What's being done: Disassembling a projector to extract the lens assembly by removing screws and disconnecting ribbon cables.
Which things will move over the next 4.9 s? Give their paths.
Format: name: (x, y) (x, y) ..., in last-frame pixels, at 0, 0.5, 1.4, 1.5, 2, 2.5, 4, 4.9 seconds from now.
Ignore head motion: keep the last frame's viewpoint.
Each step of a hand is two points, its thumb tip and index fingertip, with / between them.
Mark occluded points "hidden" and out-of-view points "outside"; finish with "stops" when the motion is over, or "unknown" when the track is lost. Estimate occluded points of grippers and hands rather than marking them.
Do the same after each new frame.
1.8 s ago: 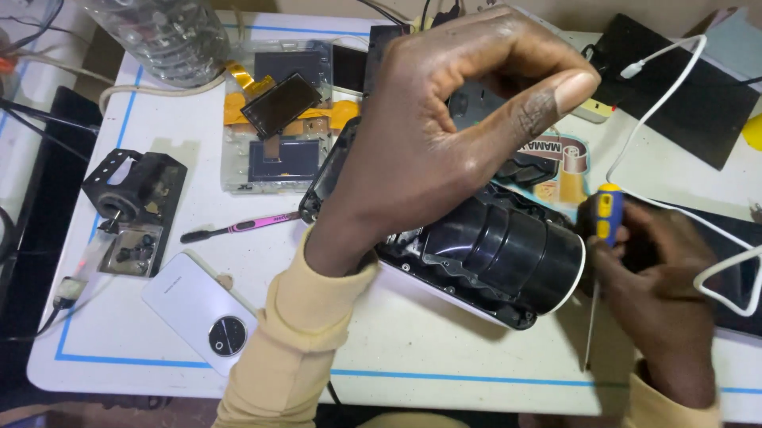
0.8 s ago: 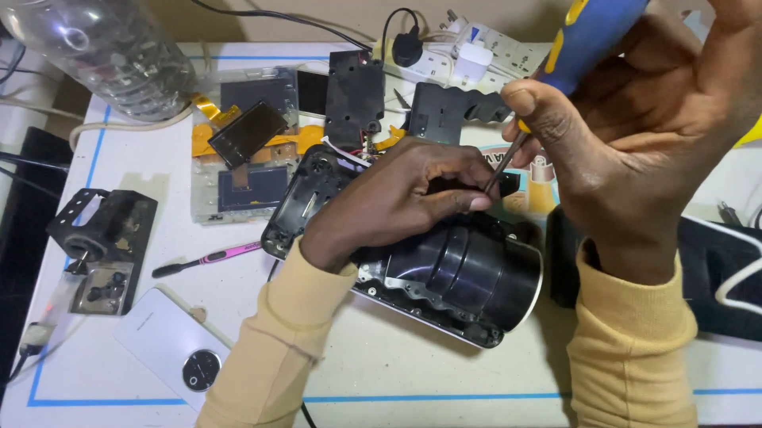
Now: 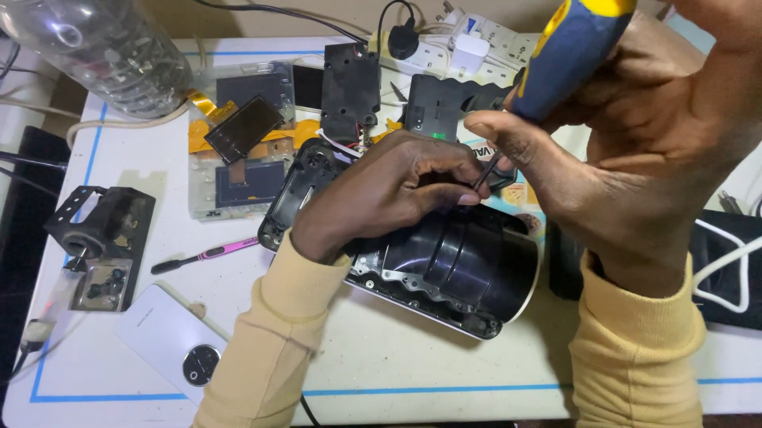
blue and yellow screwdriver: (543, 90) (555, 94) (548, 99) (549, 102) (569, 107) (560, 115) (528, 108) (634, 116)
left hand: (483, 194)/(475, 200) (485, 200)/(484, 193) (482, 200)/(479, 200) (483, 201)/(480, 200) (486, 206)/(489, 195) (489, 201)/(505, 193) (480, 212)/(435, 206) (462, 215)/(471, 206)
right hand: (464, 110)/outside (471, 116)/outside (458, 122)/(644, 9) (465, 118)/(618, 30) (493, 128)/(568, 103) (553, 139)/(645, 25) (482, 161)/(494, 152) (522, 151)/(529, 145)

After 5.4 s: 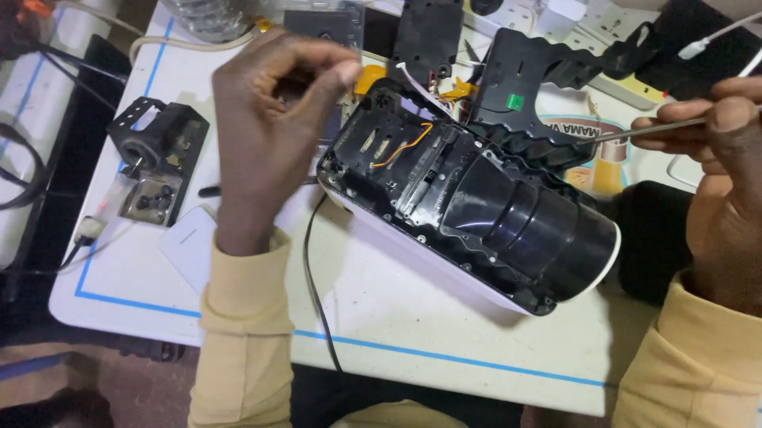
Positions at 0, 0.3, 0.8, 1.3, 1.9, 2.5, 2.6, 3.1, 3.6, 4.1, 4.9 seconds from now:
blue and yellow screwdriver: (702, 121) (671, 133) outside (759, 167) (670, 184) (639, 202) (623, 197) (670, 273) (643, 185) (668, 206) (758, 259)
left hand: (357, 62)/(355, 68) (234, 126)/(259, 115) (253, 151)/(264, 126) (519, 279)/(519, 239) (508, 264)/(502, 242) (525, 252)/(507, 245) (509, 255)/(508, 245) (525, 265)/(507, 266) (519, 262)/(528, 256) (537, 272)/(508, 265) (526, 267)/(536, 255)
right hand: (724, 110)/(718, 87) (690, 123)/(681, 102) (715, 119)/(706, 115) (608, 207)/(608, 192) (539, 220)/(539, 219) (521, 238)/(508, 229) (517, 244)/(511, 209) (662, 278)/(601, 168) (713, 214)/(588, 151) (693, 199)/(702, 86) outside/(615, 192)

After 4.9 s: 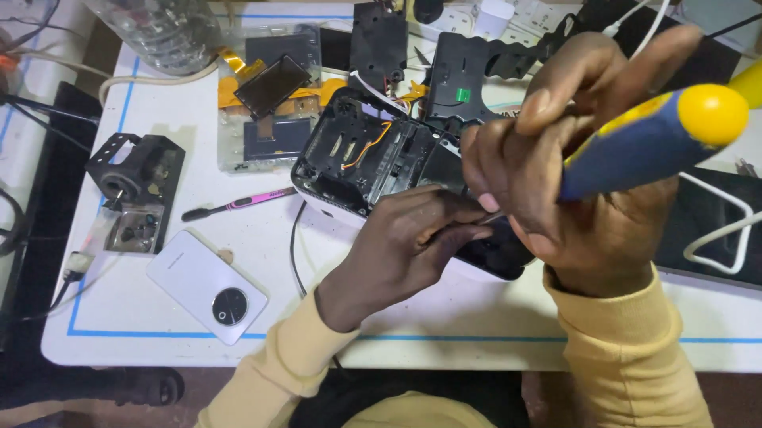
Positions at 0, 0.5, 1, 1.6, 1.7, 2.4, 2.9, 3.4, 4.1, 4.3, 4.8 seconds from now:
blue and yellow screwdriver: (595, 164) (550, 139) (566, 143) (634, 150) (637, 156) (644, 173) (438, 241) (436, 239) (570, 131) (598, 119) (629, 85)
black plastic lens housing cover: (431, 169) (431, 169) (431, 169) (431, 169) (431, 169) (431, 169) (429, 170) (426, 171) (439, 172) (439, 156) (470, 125)
left hand: (480, 230)/(488, 220) (487, 234)/(460, 212) (435, 244)/(440, 228) (461, 231)/(454, 223) (469, 241)/(460, 228) (443, 244)/(447, 222) (413, 250)/(433, 232) (411, 249)/(440, 230) (440, 217)/(438, 191) (369, 197)/(357, 183) (381, 200)/(385, 186)
right hand: (671, 104)/(507, 139) (482, 208)/(490, 190) (488, 212)/(474, 201) (521, 199)/(523, 178) (525, 206)/(530, 185) (541, 217)/(542, 202) (495, 224)/(500, 241) (470, 223)/(501, 237) (488, 234)/(505, 153) (514, 221)/(611, 210) (541, 181)/(622, 164)

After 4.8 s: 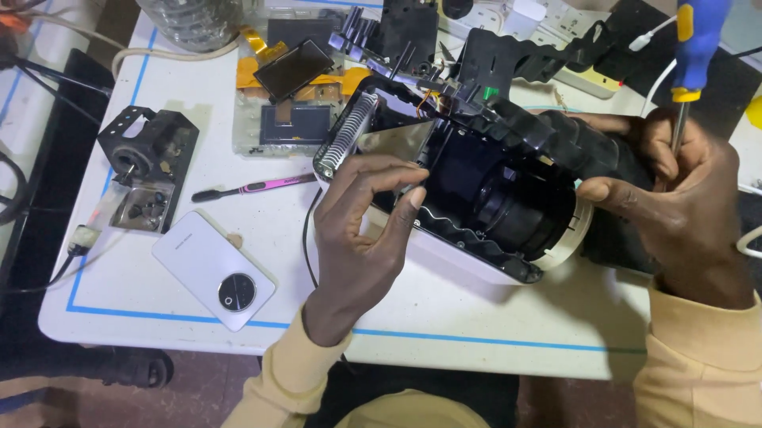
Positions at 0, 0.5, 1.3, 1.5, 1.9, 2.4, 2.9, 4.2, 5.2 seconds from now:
blue and yellow screwdriver: (687, 86) outside (729, 226) (719, 249) (686, 261) (666, 254) (551, 295) (645, 136) hidden
black plastic lens housing cover: (506, 119) (510, 127) (520, 136) (489, 159) (473, 167) (462, 175) (453, 184) (448, 160) (406, 209)
left hand: (419, 187)/(423, 174) (405, 194)/(405, 165) (410, 224)/(414, 205) (455, 249)/(457, 214) (462, 241)/(465, 231) (464, 249)/(451, 243) (453, 258)/(450, 244) (440, 224)/(445, 207) (427, 244)/(438, 224)
right hand: (579, 180)/(668, 167) (554, 233)/(704, 211) (556, 246)/(679, 144) (506, 265)/(614, 256) (488, 273)/(588, 299) (489, 311)/(582, 305) (493, 278)/(497, 256) (531, 224)/(557, 150) (508, 290)/(506, 295)

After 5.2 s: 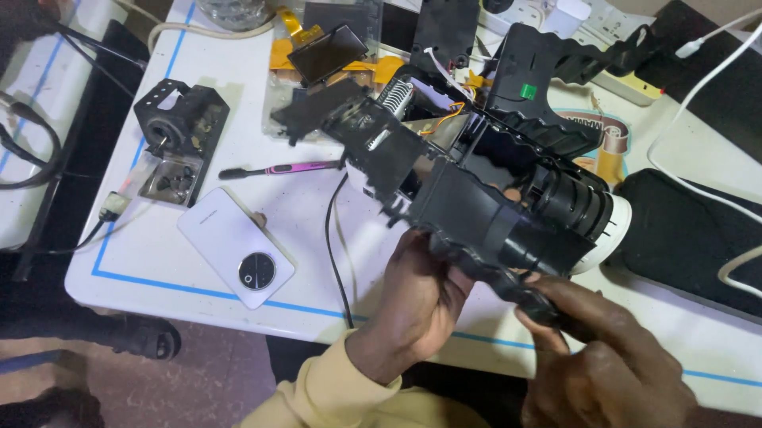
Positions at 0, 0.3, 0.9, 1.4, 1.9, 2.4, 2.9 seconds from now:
blue and yellow screwdriver: hidden hidden hidden (600, 364) (588, 377) (490, 327) (474, 299)
black plastic lens housing cover: (435, 200) (616, 135) (651, 168) (381, 194) (265, 57) (316, 61) (339, 52)
left hand: (453, 237)/(466, 217) (336, 165)/(338, 127) (302, 129)/(303, 51) (329, 225)/(323, 181) (229, 54)/(230, 15) (290, 52)/(284, 28) (309, 34)/outside
right hand: (540, 288)/(538, 292) (703, 259)/(707, 231) (739, 283)/outside (484, 306)/(513, 340) (485, 334)/(515, 362) (467, 347)/(498, 349) (480, 308)/(487, 293)

